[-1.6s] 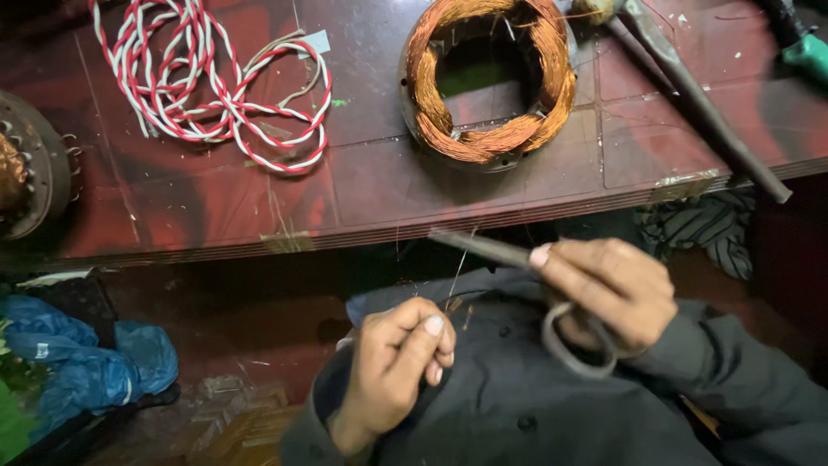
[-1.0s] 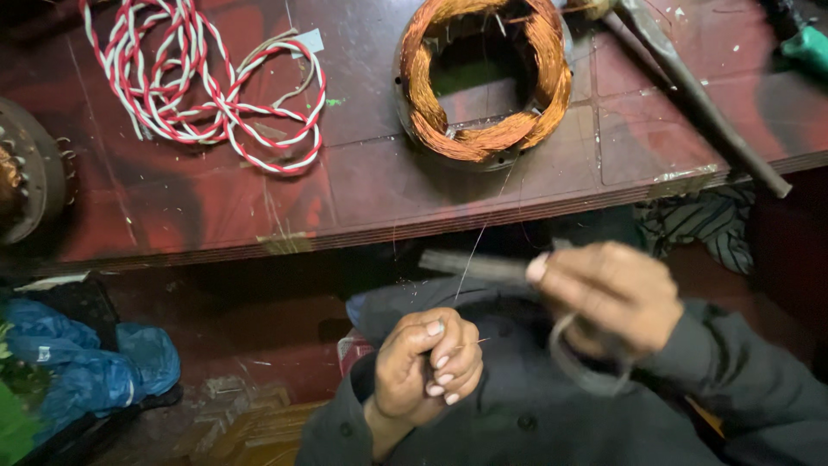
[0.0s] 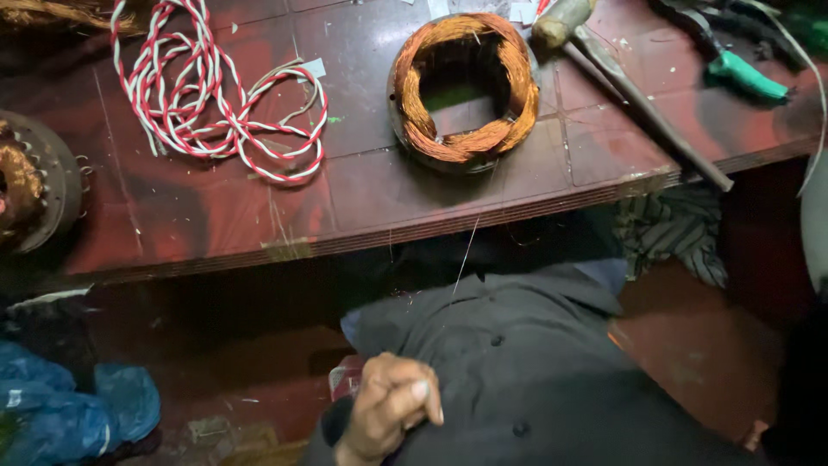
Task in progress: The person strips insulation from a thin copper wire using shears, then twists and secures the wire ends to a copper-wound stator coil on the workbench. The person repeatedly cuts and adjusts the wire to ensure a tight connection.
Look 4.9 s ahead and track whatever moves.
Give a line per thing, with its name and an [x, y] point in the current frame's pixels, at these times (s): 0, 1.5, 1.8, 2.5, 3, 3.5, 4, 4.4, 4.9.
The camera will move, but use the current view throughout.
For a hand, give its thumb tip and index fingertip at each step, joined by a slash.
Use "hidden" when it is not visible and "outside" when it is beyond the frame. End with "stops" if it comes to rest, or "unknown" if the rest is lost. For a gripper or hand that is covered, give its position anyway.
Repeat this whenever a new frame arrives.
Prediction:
large metal shears: hidden [583, 33] [572, 35] [572, 36] [569, 40] [665, 65] stops
copper-wound stator coil: [463, 91] [478, 100] [471, 102] [469, 113] [465, 119] stops
thin copper wire: [464, 259] [464, 259] [464, 259] [464, 259] [464, 259] [464, 259] [519, 230] [512, 229] [514, 222]
left hand: [419, 388]/[433, 414] [400, 150]/[456, 99] [419, 148]/[445, 122] [433, 187]/[455, 141] [424, 238]/[414, 204] [462, 239]/[470, 222] [488, 221]/[494, 210] [492, 229]/[495, 216] [501, 224]/[513, 221]
right hand: [749, 132]/[754, 100] [658, 20]/[647, 32] [640, 29]/[638, 33] [630, 39]/[638, 34] [615, 47]/[630, 35] [620, 91]/[651, 37] [529, 269]/[521, 227] [519, 276]/[504, 259] [523, 265]/[509, 250]

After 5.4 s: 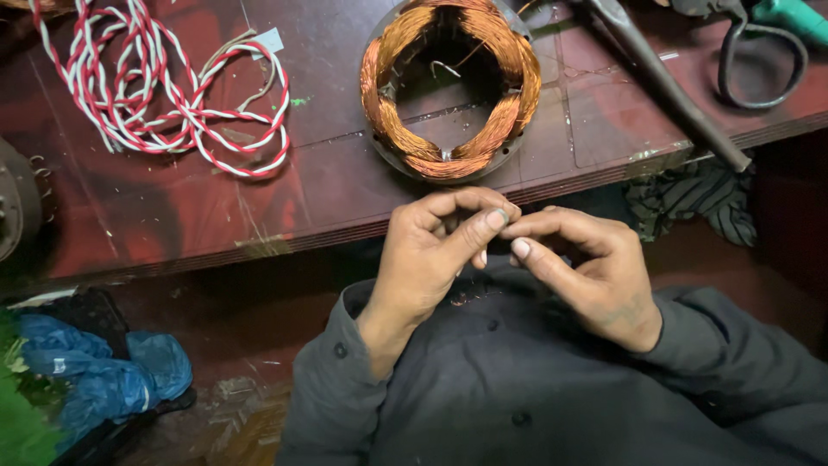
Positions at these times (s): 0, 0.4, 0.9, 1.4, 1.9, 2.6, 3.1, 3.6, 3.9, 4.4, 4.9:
thin copper wire: [507, 225] [513, 233] [499, 240] [497, 238] [496, 226] [491, 234] [506, 232] [510, 244] [509, 248] [509, 237] [528, 224]
left hand: [495, 216]/[508, 210] [489, 210]/[503, 206] [488, 209]/[501, 214] [489, 211]/[501, 213] [487, 214]/[500, 219] [483, 216]/[494, 221] [486, 213]/[499, 217] [494, 229]/[508, 221] [498, 222]/[511, 214] [489, 212]/[525, 195] [496, 207]/[520, 205]
right hand: [523, 247]/[510, 231] [550, 256]/[543, 239] [521, 265]/[529, 253] [515, 263]/[522, 251] [518, 234]/[529, 219] [521, 248]/[533, 236] [554, 215]/[560, 203] [533, 262]/[540, 246] [514, 281]/[523, 266] [535, 282]/[535, 269] [581, 242]/[571, 233]

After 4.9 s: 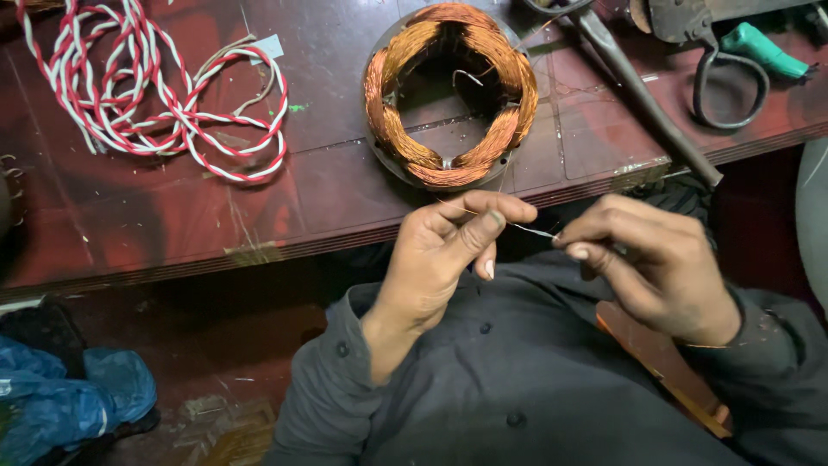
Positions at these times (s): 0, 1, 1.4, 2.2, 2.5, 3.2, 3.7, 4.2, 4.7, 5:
thin copper wire: [530, 230] [503, 216] [508, 219] [502, 234] [510, 222] [511, 219] [515, 228] [510, 246] [531, 231] [533, 236]
left hand: [497, 214]/[519, 212] [483, 219]/[500, 201] [491, 222]/[498, 206] [489, 218]/[502, 213] [494, 218]/[505, 216] [492, 218]/[504, 218] [498, 221]/[507, 218] [497, 225]/[506, 224] [513, 236]/[520, 226] [513, 233]/[517, 228]
right hand: [576, 249]/[567, 240] [529, 222]/[532, 206] [525, 224]/[527, 207] [514, 250]/[523, 232] [516, 236]/[523, 221] [528, 217]/[536, 198] [512, 228]/[519, 209] [528, 274]/[534, 253] [553, 239]/[561, 225] [561, 245]/[574, 229]

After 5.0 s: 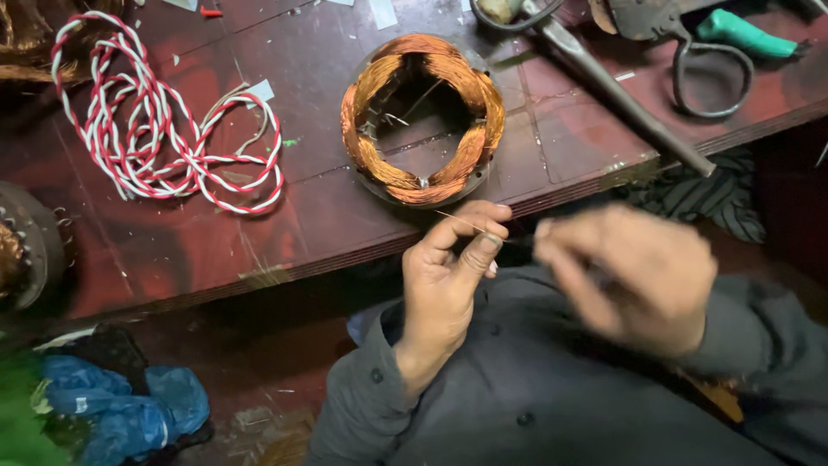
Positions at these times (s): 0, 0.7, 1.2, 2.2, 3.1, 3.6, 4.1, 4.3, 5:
large metal shears: [653, 21] [653, 21] [653, 21] [653, 21] [653, 21] [653, 21] [645, 11] [647, 7] [781, 37]
thin copper wire: [510, 239] [514, 242] [504, 244] [503, 243] [507, 249] [505, 249] [493, 241] [488, 234] [488, 234]
left hand: [494, 237]/[500, 232] [498, 243]/[503, 238] [503, 246]/[509, 241] [517, 254]/[517, 248] [523, 261]/[524, 255] [524, 274]/[521, 271] [543, 312]/[541, 303] [541, 315]/[537, 298] [484, 304]/[464, 272]
right hand: [534, 246]/[541, 231] [548, 254]/[554, 241] [510, 256]/[518, 239] [534, 271]/[540, 255] [532, 266]/[536, 250] [718, 107]/[736, 86] [690, 83]/[708, 68] [691, 68]/[711, 54] [752, 136]/[770, 115]

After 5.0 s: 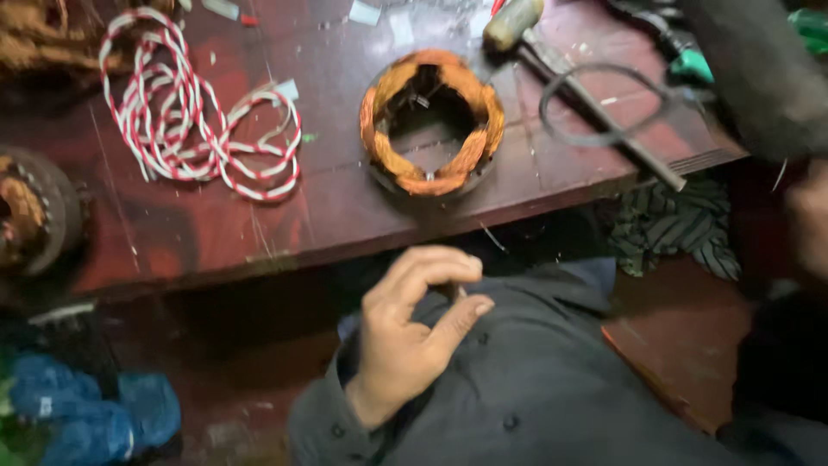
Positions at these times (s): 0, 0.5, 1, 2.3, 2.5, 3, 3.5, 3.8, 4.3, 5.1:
large metal shears: [750, 84] [572, 294] [459, 339] [694, 247] [687, 246] [680, 245] [703, 237] [698, 125] [637, 94] [648, 83]
thin copper wire: [492, 237] [492, 237] [492, 237] [492, 245] [494, 244] [495, 246] [480, 225] [480, 225] [480, 225] [490, 223]
left hand: [488, 293]/[471, 262] [448, 353]/[464, 267] [431, 348]/[447, 299] [511, 289]/[521, 273] [513, 292]/[522, 273] [519, 295]/[530, 275] [494, 311]/[498, 293] [252, 194]/[229, 179] [255, 109]/[197, 75] [478, 220]/[471, 188]
right hand: [729, 167]/[743, 149] [616, 307]/[622, 284] [511, 330]/[516, 319] [701, 243]/[711, 237] [703, 237]/[714, 228] [709, 239]/[699, 225] [714, 224]/[703, 214] [693, 201]/[725, 153] [652, 151]/[679, 103] [667, 122]/[665, 107]

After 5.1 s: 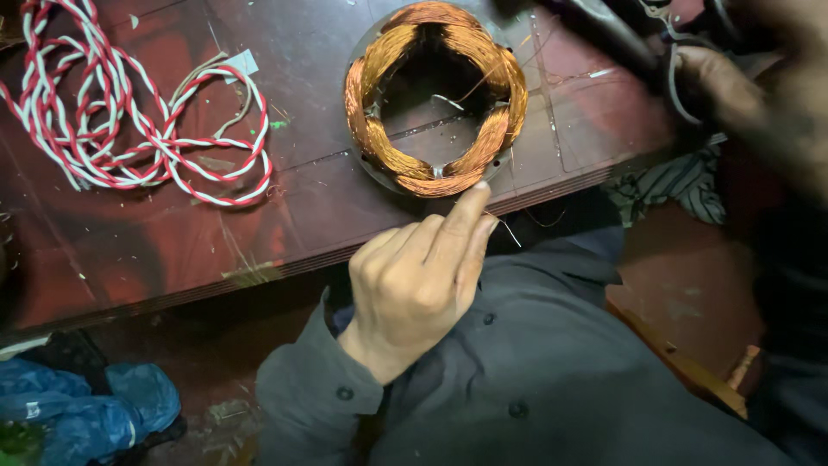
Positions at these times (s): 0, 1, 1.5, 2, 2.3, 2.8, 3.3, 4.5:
large metal shears: [673, 19] outside stops
thin copper wire: [507, 229] [517, 221] [520, 216] [520, 213] [520, 213] [521, 212] [533, 213] [510, 227]
left hand: [490, 221]/[482, 185] [499, 228]/[507, 214] [503, 220]/[508, 206] [503, 217]/[508, 203] [502, 215]/[507, 202] [505, 216]/[509, 202] [510, 219]/[514, 203] [527, 277]/[542, 308]
right hand: [691, 69]/[691, 50] [521, 222]/[537, 210] [534, 202]/[530, 204] [537, 196]/[532, 207] [535, 192]/[534, 211] [539, 186]/[538, 213] [706, 180]/[620, 222] [662, 142]/[624, 171]

